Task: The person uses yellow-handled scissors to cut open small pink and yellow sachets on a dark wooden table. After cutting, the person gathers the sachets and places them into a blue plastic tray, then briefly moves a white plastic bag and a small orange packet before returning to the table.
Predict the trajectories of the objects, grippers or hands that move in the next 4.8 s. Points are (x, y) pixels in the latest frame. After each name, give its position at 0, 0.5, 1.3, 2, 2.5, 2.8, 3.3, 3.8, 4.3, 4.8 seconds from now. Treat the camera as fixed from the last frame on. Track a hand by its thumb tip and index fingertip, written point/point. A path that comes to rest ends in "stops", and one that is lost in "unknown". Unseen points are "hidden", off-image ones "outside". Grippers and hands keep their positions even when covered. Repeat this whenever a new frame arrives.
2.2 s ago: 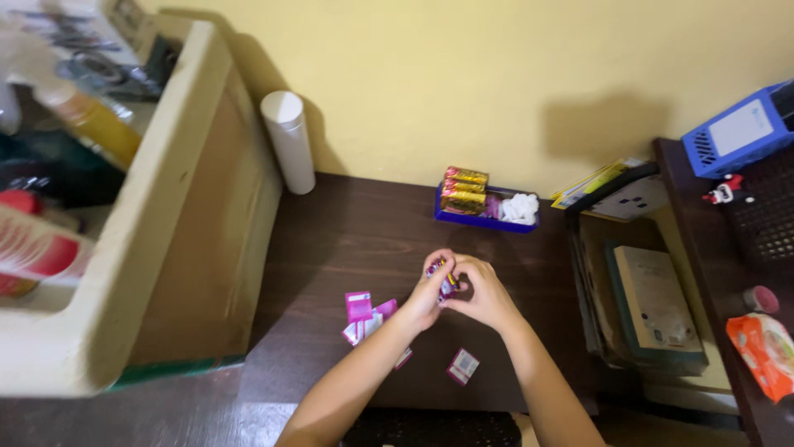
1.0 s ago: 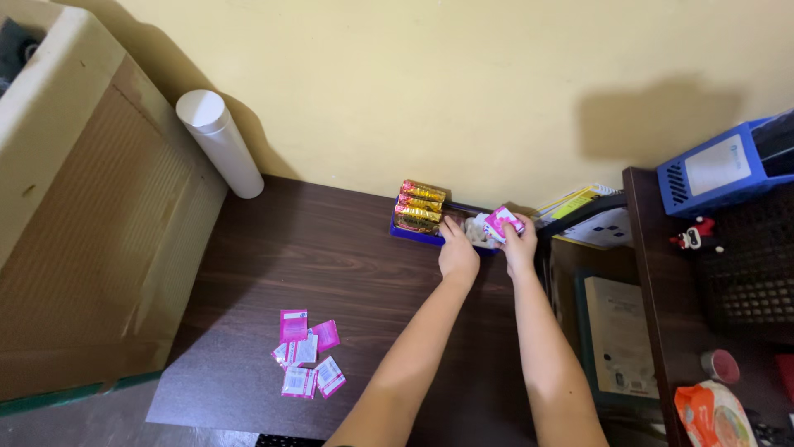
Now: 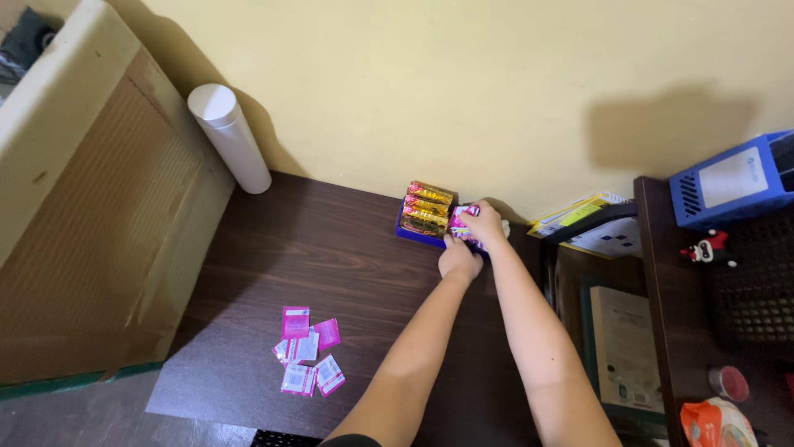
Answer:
bunch of pink and white sachets: (305, 350) (305, 350) (305, 350) (305, 350) (305, 350) (305, 350) (305, 350) (288, 349) (308, 361) (316, 367)
left hand: (477, 255)/(455, 239) (469, 260)/(455, 240) (449, 255)/(442, 230) (446, 260)/(444, 221) (451, 262)/(444, 231) (391, 279)/(387, 267) (305, 332)/(294, 304) (257, 331)/(249, 314) (276, 356)/(293, 333) (286, 357)/(299, 329)
right hand: (461, 213)/(469, 206) (452, 215)/(458, 207) (449, 216)/(448, 215) (454, 222)/(452, 209) (457, 223)/(455, 208) (465, 220)/(469, 206) (328, 342)/(322, 321) (307, 350)/(307, 319) (341, 352)/(350, 327) (343, 372)/(357, 357)

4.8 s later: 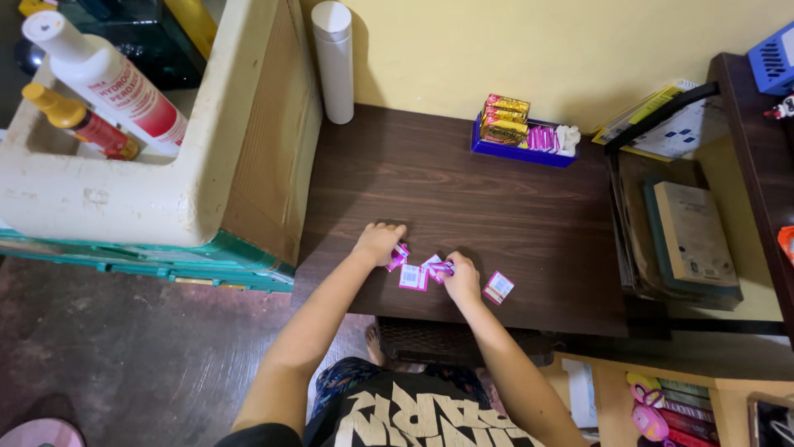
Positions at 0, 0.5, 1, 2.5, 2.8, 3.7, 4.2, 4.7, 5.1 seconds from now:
bunch of pink and white sachets: (419, 268) (501, 290) (468, 266) (455, 221) (475, 211) (531, 203) (550, 193) (571, 171) (573, 152)
left hand: (390, 264)/(398, 240) (403, 292)/(407, 273) (420, 286)/(416, 264) (456, 211)/(459, 196) (472, 204)/(471, 192) (534, 207)/(527, 191) (551, 194)/(527, 180) (561, 193)/(548, 158) (588, 149)/(576, 125)
right hand: (438, 276)/(449, 262) (493, 299)/(520, 282) (464, 266)/(474, 254) (455, 250)/(460, 181) (463, 235)/(472, 179) (521, 238)/(522, 188) (530, 220)/(551, 173) (572, 187)/(567, 160) (568, 164)/(569, 149)

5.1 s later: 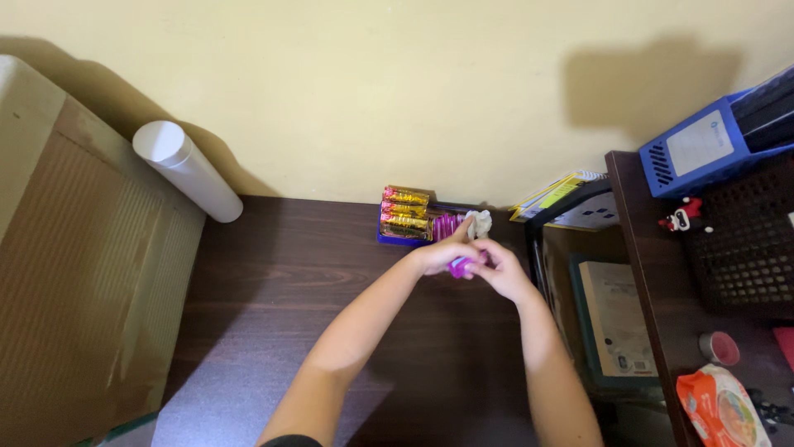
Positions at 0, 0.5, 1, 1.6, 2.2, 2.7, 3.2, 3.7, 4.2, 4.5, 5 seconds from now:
bunch of pink and white sachets: (460, 266) (500, 256) (462, 275) (432, 310) (360, 280) (342, 281) (351, 281) (349, 283) stops
blue plastic tray: (432, 230) (431, 234) (406, 248) (359, 296) (351, 300) stops
left hand: (479, 257)/(473, 220) (375, 248)/(363, 232) (358, 249)/(340, 238) (283, 301)/(271, 292) (384, 325)/(370, 287) (383, 317)/(371, 287) (380, 332)/(368, 297) (369, 333)/(353, 300) (355, 279)/(353, 277) (362, 284)/(358, 283) (319, 269)/(318, 270)
right hand: (467, 266)/(466, 249) (508, 258)/(511, 247) (468, 274)/(470, 262) (436, 307)/(439, 294) (369, 280)/(358, 265) (350, 282)/(334, 262) (357, 285)/(352, 268) (364, 279)/(360, 270) (378, 284)/(377, 273) (384, 281)/(380, 275) (394, 317)/(394, 301)

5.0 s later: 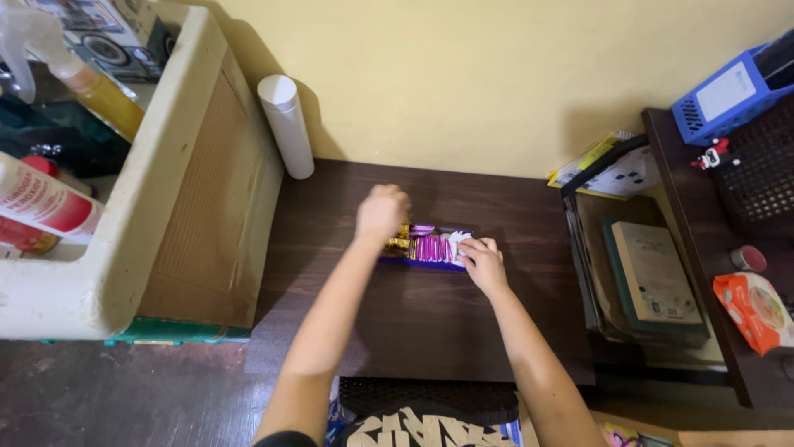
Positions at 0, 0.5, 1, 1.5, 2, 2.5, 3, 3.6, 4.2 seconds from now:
orange and white wipes packet: (757, 310) (757, 310) (757, 310) (757, 310) (736, 314) outside outside outside outside
left hand: (404, 205)/(402, 207) (374, 253)/(359, 233) (417, 247)/(415, 207) (485, 267)/(483, 223) (583, 343)/(583, 312) outside/(615, 435) outside outside outside
right hand: (460, 258)/(460, 244) (421, 268)/(435, 235) (426, 274)/(434, 229) (565, 283)/(581, 258) (722, 335)/(751, 316) outside outside outside outside

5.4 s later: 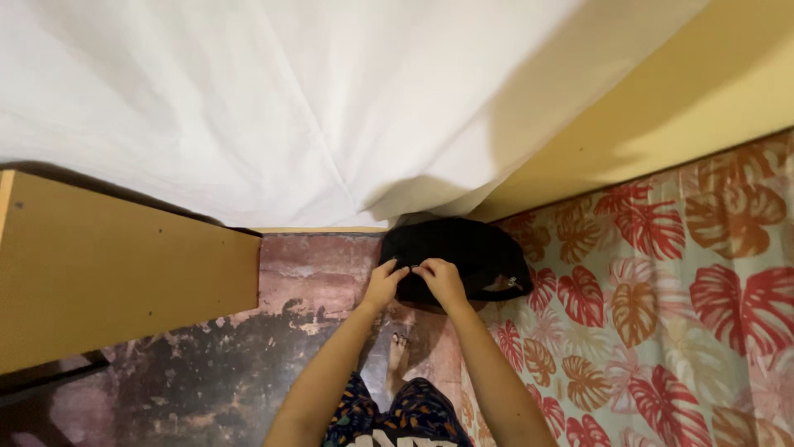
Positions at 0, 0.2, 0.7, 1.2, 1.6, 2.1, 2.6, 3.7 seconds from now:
black zippered bag: (454, 258) (445, 252) (430, 278) hidden hidden hidden hidden hidden
left hand: (405, 269)/(400, 261) (396, 258)/(389, 250) (386, 287)/(375, 270) outside outside outside outside outside
right hand: (414, 269)/(421, 268) (436, 265)/(438, 266) (453, 286)/(467, 279) outside/(164, 446) outside outside outside outside

